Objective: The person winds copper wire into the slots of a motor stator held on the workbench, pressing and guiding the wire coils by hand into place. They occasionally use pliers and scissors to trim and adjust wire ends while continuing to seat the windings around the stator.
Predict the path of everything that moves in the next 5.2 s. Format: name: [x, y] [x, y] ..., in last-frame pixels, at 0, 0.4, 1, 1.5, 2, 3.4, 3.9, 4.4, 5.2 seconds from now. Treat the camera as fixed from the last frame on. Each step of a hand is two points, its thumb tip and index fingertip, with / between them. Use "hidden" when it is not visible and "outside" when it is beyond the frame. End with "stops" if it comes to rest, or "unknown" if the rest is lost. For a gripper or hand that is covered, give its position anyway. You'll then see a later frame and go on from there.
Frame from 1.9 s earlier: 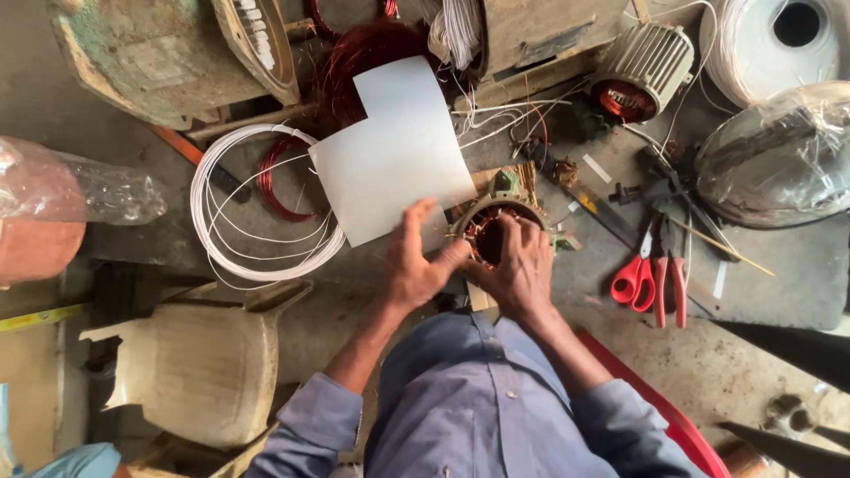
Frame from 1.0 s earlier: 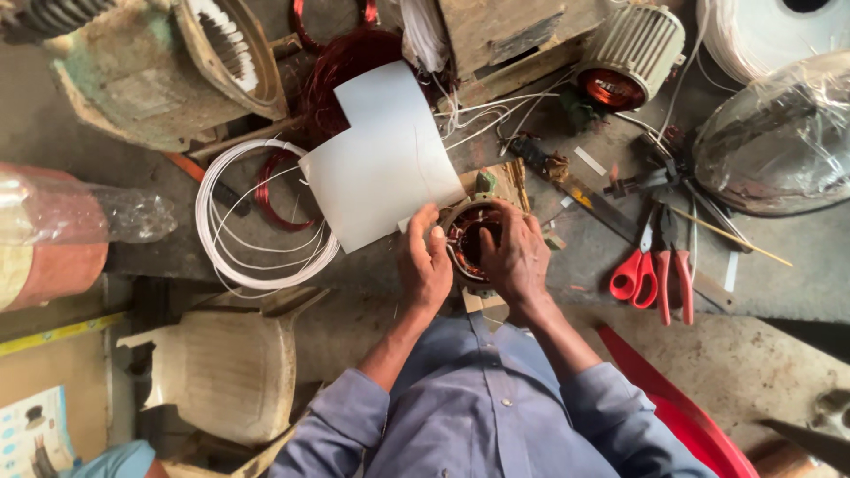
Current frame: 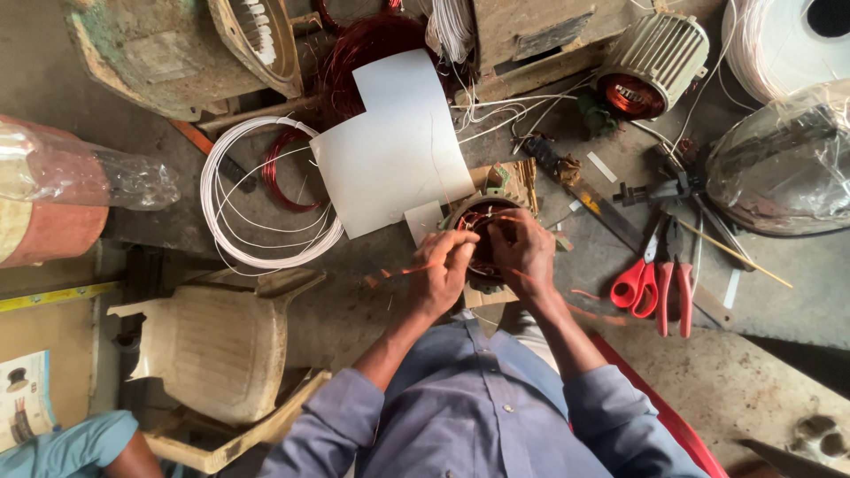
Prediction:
thin copper wire strand: [452, 255] [462, 248] [454, 236] [447, 234] [474, 189] [474, 267] [526, 263] [570, 253] [513, 218]
left hand: [468, 244]/[472, 236] [460, 259]/[466, 251] [430, 254]/[435, 245] [435, 233]/[430, 214] [437, 209]/[452, 167] [451, 289]/[459, 276] [486, 259]/[484, 262] [516, 255]/[519, 242] [507, 225]/[505, 221]
right hand: [493, 224]/[500, 210] [462, 232]/[466, 190] [492, 197]/[492, 191] [468, 261]/[447, 210] [513, 179]/[506, 203] [482, 280]/[492, 276] [602, 268]/[591, 279] [644, 280]/[649, 264] [519, 222]/[520, 218]

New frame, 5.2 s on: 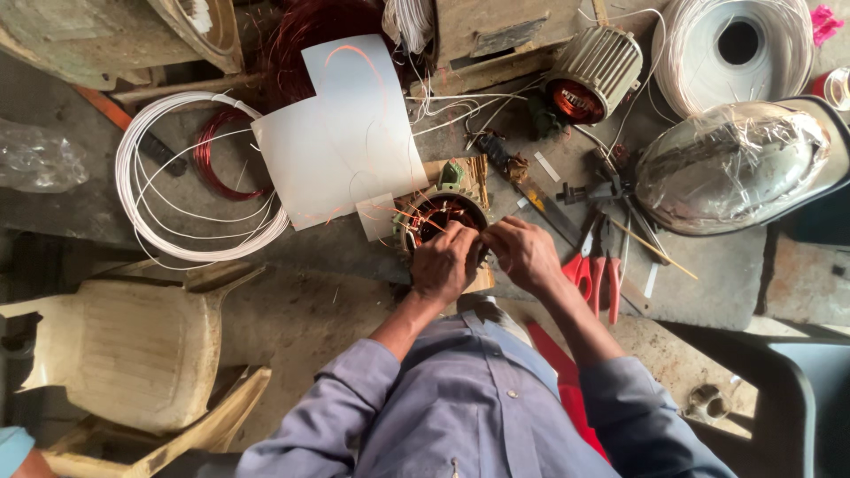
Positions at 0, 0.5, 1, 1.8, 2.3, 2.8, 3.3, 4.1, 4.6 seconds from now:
thin copper wire strand: [481, 235] [524, 225] [500, 263] [483, 257] [447, 265] [452, 265] [476, 247] [489, 297] [469, 291]
left hand: [476, 242]/[474, 238] [477, 239]/[474, 244] [486, 271]/[480, 266] [455, 281]/[469, 266] [425, 283]/[427, 272] [439, 279]/[439, 265] [442, 266]/[449, 263] [449, 295]/[469, 289] [464, 308]/[479, 296]
right hand: [486, 238]/[486, 234] [693, 215]/[681, 210] [524, 273]/[522, 264] [505, 265]/[493, 251] [470, 262]/[466, 247] [471, 258]/[470, 250] [512, 240]/[507, 239] [515, 301]/[519, 290] [453, 294]/[454, 276]

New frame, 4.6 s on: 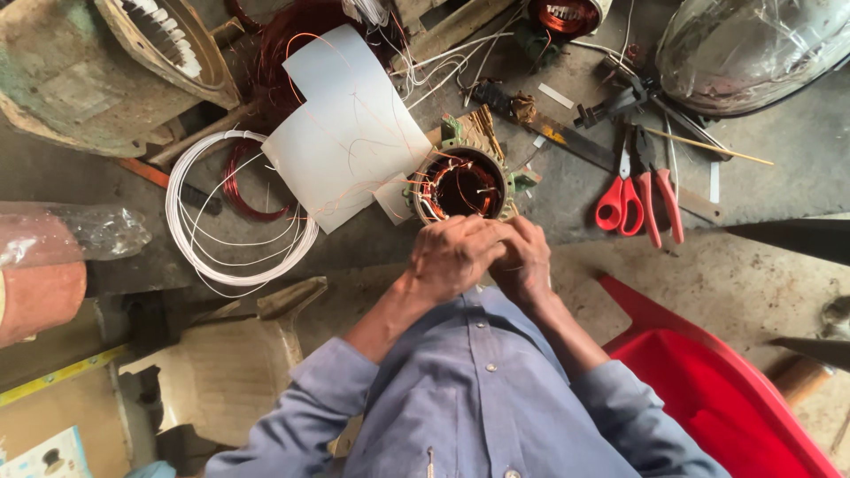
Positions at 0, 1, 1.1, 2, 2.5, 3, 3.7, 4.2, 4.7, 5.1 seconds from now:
red-handled pliers: [653, 186] [653, 186] [653, 186] [648, 180] [591, 253] [507, 270] [503, 263] [505, 264] [511, 263] [580, 291]
thin copper wire strand: [505, 235] [476, 211] [478, 206] [467, 208] [475, 207] [471, 216] [472, 217] [492, 237] [457, 231] [430, 264]
left hand: [501, 250]/[511, 233] [472, 213]/[469, 211] [475, 213]/[473, 208] [463, 210]/[464, 198] [470, 209]/[472, 196] [462, 220]/[464, 208] [464, 219]/[464, 207] [486, 237]/[492, 229] [455, 224]/[460, 216] [423, 267]/[417, 256]
right hand: [493, 246]/[488, 227] [477, 222]/[483, 195] [475, 218]/[480, 197] [647, 227]/[666, 195] [614, 315]/[588, 295] [538, 320]/[515, 307] [516, 301]/[514, 297] [514, 305]/[511, 299] [524, 304]/[524, 300] [611, 330]/[589, 322]

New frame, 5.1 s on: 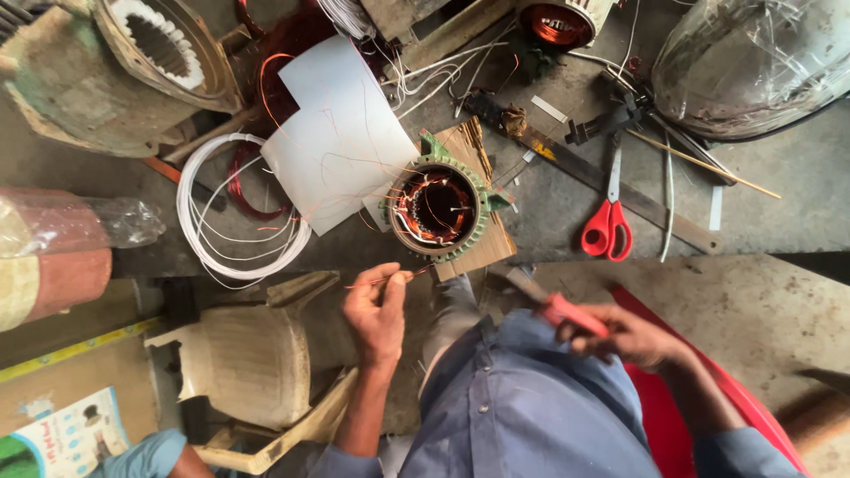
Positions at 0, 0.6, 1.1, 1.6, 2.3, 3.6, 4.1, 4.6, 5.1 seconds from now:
red-handled pliers: [555, 308] [536, 185] stops
thin copper wire strand: [405, 274] [438, 279] [451, 278] [461, 288] [500, 284] [484, 287] [465, 287] [487, 311] [502, 315]
left hand: [397, 276]/[393, 265] [432, 280]/[433, 274] [429, 266]/[436, 264] [454, 281]/[451, 281] [491, 298]/[483, 299] [474, 285]/[470, 288] [460, 287]/[455, 290] [475, 319]/[477, 309] [480, 340]/[486, 324]
right hand: [582, 350]/[564, 338] [453, 303]/[442, 277] [466, 282]/[466, 277] [487, 307]/[483, 303] [520, 298]/[511, 279] [510, 294]/[491, 281] [485, 304]/[471, 280] [501, 315]/[508, 308] [517, 295]/[522, 317]

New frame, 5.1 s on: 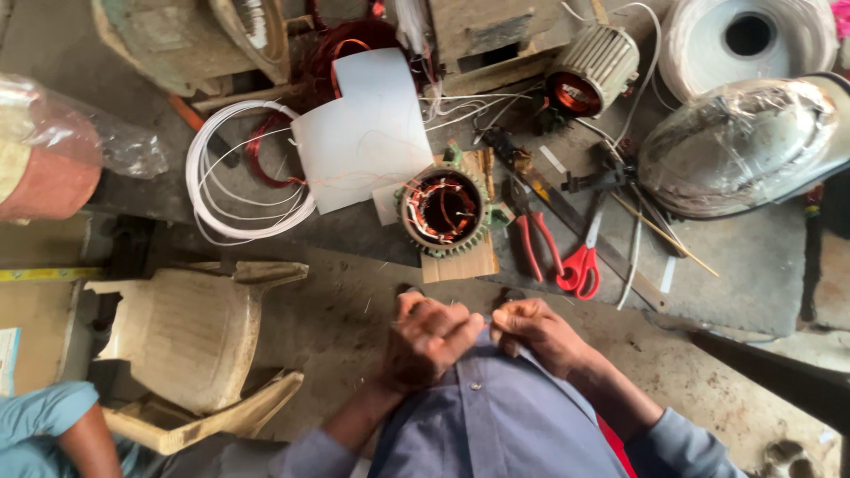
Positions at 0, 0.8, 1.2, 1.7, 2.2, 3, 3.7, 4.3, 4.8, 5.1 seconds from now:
red-handled scissors: [582, 260] [579, 262] [582, 264] [614, 276] [582, 274] [521, 269] [494, 282] [516, 270] [537, 249] [536, 242]
left hand: [469, 335]/[478, 321] [376, 382]/[373, 372] [524, 290]/[523, 272] [399, 406]/[400, 399] [457, 237]/[458, 222] [462, 261]/[467, 257] [467, 257]/[476, 252] [470, 262]/[477, 256] stops
right hand: [500, 312]/[498, 334] [569, 254]/[602, 239] [565, 247]/[601, 233] [617, 250]/[604, 250] [572, 250]/[566, 249] [526, 249]/[527, 247] [463, 264]/[486, 276] [462, 279]/[492, 267] [468, 280]/[497, 261] [479, 284]/[494, 263]

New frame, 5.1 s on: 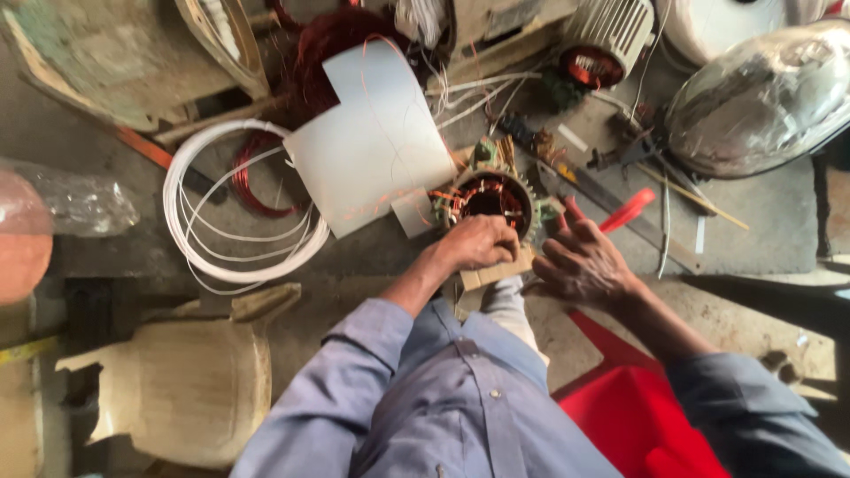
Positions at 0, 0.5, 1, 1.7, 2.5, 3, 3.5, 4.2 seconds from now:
red-handled scissors: [598, 232] [543, 294] [555, 299] [546, 314] [555, 280] [594, 227] [587, 231] [500, 323]
right hand: [532, 284]/[545, 260] [516, 275]/[518, 273] [518, 284]/[537, 255] [521, 275]/[534, 269] [502, 271]/[521, 272] [522, 280]/[543, 258] [514, 270]/[536, 254] [538, 271]/[514, 297]

